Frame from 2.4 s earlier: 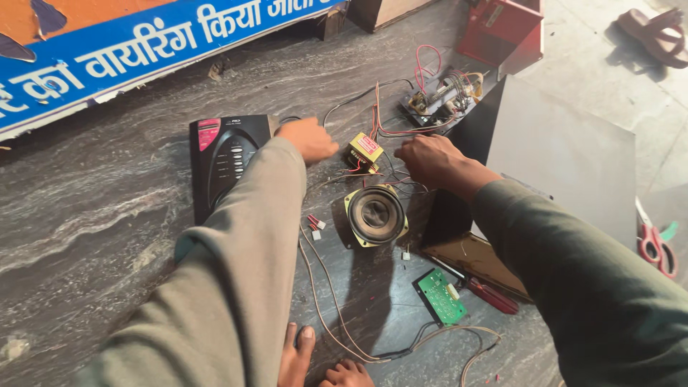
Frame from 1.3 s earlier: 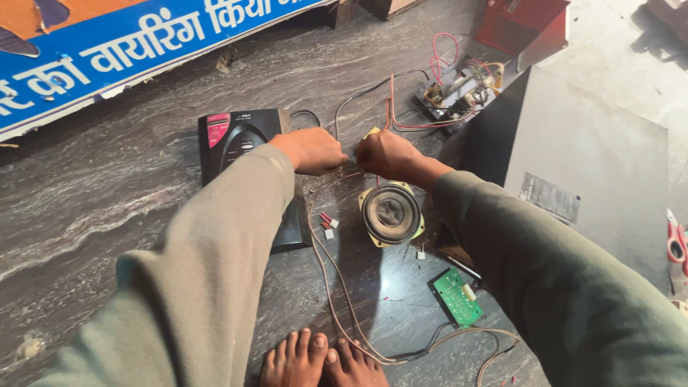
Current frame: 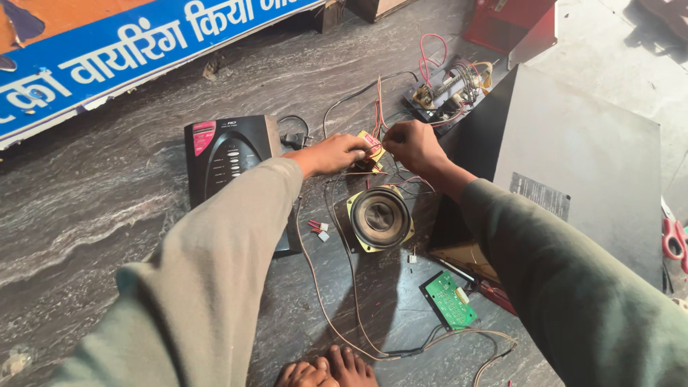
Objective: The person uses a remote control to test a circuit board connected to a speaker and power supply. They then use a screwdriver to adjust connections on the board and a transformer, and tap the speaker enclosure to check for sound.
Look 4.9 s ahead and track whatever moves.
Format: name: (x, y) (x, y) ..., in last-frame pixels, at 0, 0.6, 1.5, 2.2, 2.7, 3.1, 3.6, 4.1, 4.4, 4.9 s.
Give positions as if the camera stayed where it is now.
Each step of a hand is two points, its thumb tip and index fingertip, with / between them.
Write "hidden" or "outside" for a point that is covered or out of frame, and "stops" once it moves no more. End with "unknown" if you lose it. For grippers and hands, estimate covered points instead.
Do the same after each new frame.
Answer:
left hand: (366, 155)/(375, 151) (381, 154)/(381, 149) (381, 157)/(379, 151) (387, 157)/(387, 162) (387, 156)/(387, 160) (386, 155)/(388, 159) (384, 156)/(387, 162) (386, 158)/(386, 163) (386, 159)/(389, 166) (384, 166)/(385, 167)
right hand: (387, 144)/(387, 143) (393, 152)/(392, 148) (386, 151)/(389, 149) (394, 159)/(397, 160) (398, 161)/(395, 159) (394, 163)/(392, 157) (392, 164)/(391, 158) (390, 164)/(391, 160) (390, 164)/(391, 161) (386, 167)/(387, 176)

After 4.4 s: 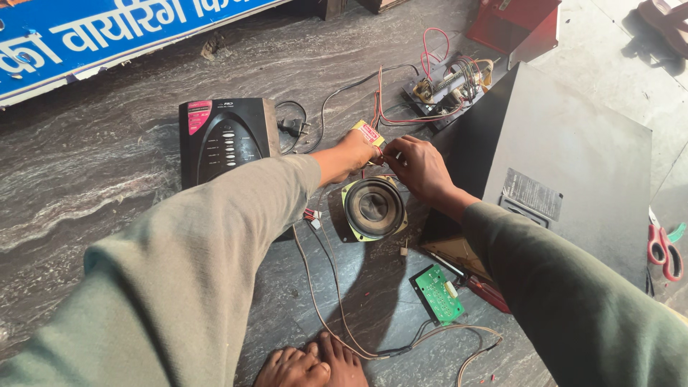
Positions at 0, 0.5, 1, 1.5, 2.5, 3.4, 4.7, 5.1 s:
left hand: (382, 153)/(384, 160) (379, 160)/(380, 162) (377, 152)/(381, 153) (378, 145)/(378, 149) (370, 152)/(373, 156) (372, 154)/(369, 159) (368, 153)/(370, 159) (367, 150)/(370, 158)
right hand: (386, 158)/(387, 155) (381, 160)/(382, 170) (385, 155)/(382, 149) (380, 152)/(383, 148) (379, 160)/(379, 166) (375, 158)/(372, 169) (368, 159)/(374, 156) (371, 160)/(372, 154)

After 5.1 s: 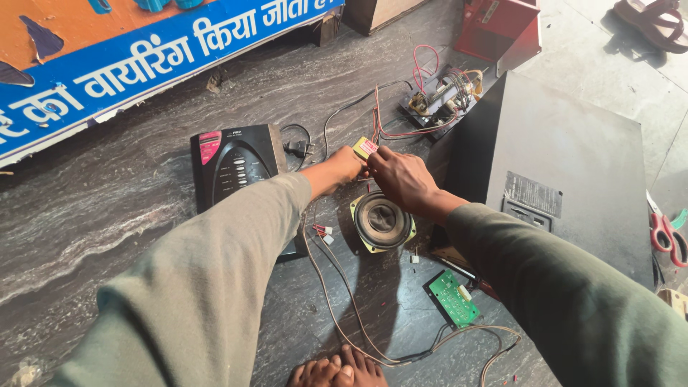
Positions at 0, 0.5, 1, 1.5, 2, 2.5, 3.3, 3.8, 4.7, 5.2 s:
long brownish two-strand wire: (374, 359) (372, 359) (372, 359) (374, 358) (370, 355) (368, 349) (372, 350) (373, 350) (368, 345) (363, 334)
left hand: (368, 163)/(372, 170) (365, 165)/(370, 175) (369, 166)/(375, 171) (367, 173)/(365, 173) (369, 164)/(363, 168) (369, 162)/(362, 162) (364, 162)/(360, 163) (362, 156)/(357, 158) (362, 160)/(357, 163) (356, 160)/(351, 160)

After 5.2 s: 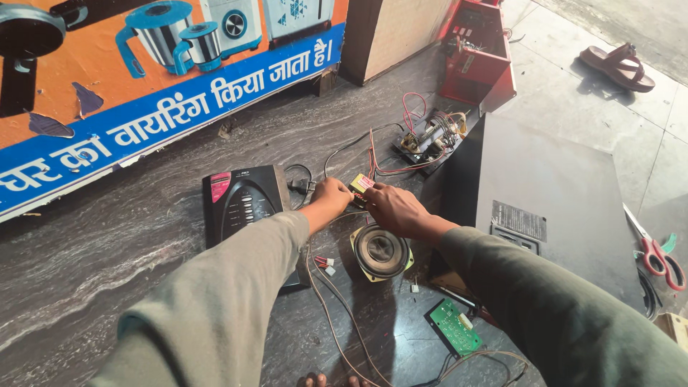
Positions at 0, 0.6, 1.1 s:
long brownish two-strand wire: (368, 374) (384, 386) (386, 386)
left hand: (355, 196)/(350, 196) (361, 196)/(356, 191) (352, 193)/(348, 182)
right hand: (370, 207)/(369, 201) (370, 206)/(365, 183) (369, 210)/(364, 182)

